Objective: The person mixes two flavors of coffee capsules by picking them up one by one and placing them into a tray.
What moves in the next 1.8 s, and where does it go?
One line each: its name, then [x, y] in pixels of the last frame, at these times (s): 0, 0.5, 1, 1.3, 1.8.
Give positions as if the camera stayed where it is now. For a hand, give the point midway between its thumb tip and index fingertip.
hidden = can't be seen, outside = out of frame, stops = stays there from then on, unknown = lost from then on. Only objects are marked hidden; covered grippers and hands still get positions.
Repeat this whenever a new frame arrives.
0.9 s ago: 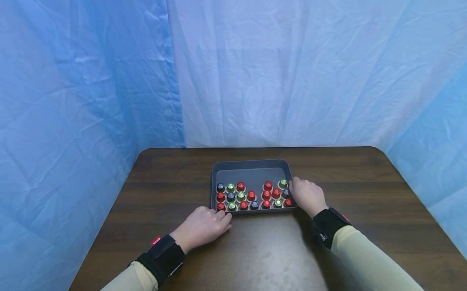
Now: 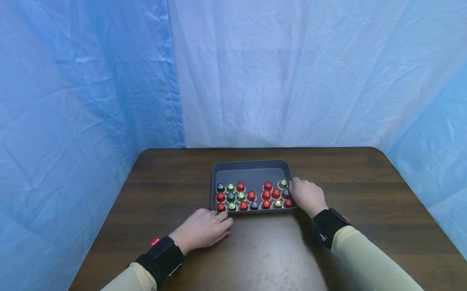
dark blue coffee capsule: [231, 227] [230, 231] [234, 227] [235, 217] [238, 201]
left hand: [228, 230] [230, 231] [235, 228] [237, 218] [239, 203]

